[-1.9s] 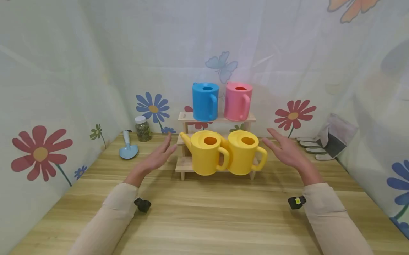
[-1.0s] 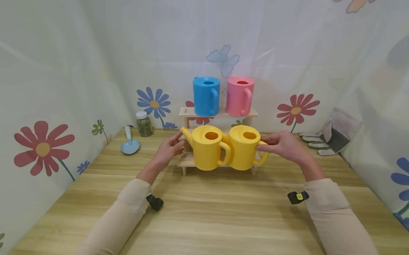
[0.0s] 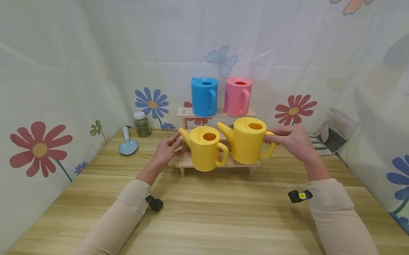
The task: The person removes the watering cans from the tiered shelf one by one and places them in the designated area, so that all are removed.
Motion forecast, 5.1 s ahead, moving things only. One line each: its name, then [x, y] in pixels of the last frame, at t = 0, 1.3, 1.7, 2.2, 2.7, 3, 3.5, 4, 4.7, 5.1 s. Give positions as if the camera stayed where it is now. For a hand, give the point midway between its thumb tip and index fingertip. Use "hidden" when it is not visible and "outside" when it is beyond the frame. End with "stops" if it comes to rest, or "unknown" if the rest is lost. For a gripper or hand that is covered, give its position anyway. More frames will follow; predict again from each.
yellow watering can: [248, 140] [280, 132] [287, 128] [278, 132] [270, 139] [269, 140] [265, 139] [262, 137] stops
right hand: [259, 135] [292, 126] [298, 124] [285, 126] [275, 136] [272, 137] [268, 138] [264, 136] stops

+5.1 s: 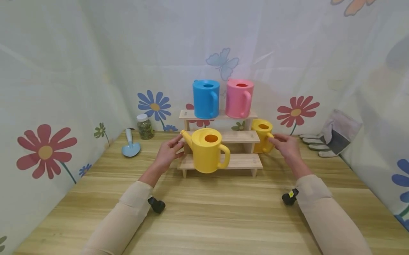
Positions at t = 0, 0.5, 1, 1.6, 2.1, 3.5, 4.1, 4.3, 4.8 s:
yellow watering can: [206, 150] [206, 150] [206, 150] [206, 150] [206, 151] [207, 151] [226, 134] [233, 130] [271, 115]
right hand: [267, 135] [266, 126] [242, 131] [222, 144] [217, 148] [215, 146] [239, 129] [247, 124] [286, 112]

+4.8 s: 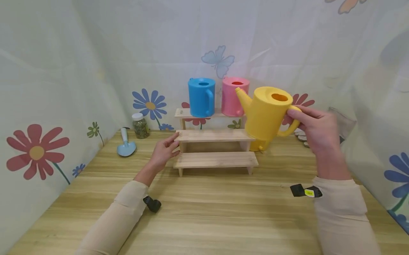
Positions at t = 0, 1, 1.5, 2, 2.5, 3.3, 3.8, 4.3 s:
yellow watering can: [267, 113] [297, 118] [287, 130] [280, 136] [278, 136] [275, 137] stops
right hand: [282, 110] [304, 115] [291, 127] [283, 133] [283, 134] [281, 121] [262, 120] [258, 119]

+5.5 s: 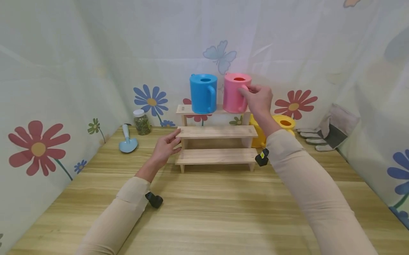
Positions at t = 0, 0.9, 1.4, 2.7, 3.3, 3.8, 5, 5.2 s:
pink watering can: [236, 93] [239, 93] [248, 97] [282, 130] [280, 142] [280, 150] [275, 152] [274, 151]
right hand: [238, 87] [244, 88] [254, 93] [289, 132] [287, 145] [285, 152] [279, 152] [279, 151]

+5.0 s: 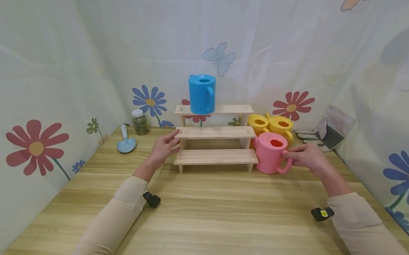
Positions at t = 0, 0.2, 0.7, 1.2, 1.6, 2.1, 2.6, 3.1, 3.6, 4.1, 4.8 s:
pink watering can: [270, 152] [269, 151] [269, 150] [268, 150] [277, 144] stops
right hand: [276, 152] [276, 151] [275, 149] [276, 147] [287, 137] [270, 134] [241, 121] [218, 103] [209, 93] [206, 89] [208, 92]

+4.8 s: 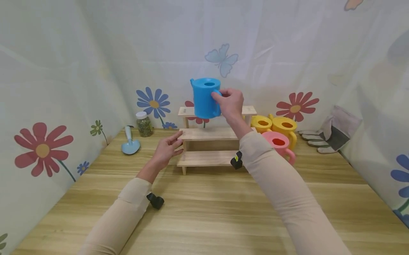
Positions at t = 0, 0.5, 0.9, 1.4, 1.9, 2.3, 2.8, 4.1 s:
blue watering can: [207, 98] [209, 98] [219, 98] [248, 99] [270, 107] [280, 112] [296, 114] hidden
right hand: [211, 93] [216, 92] [226, 93] [258, 95] [282, 103] [292, 109] [308, 113] unknown

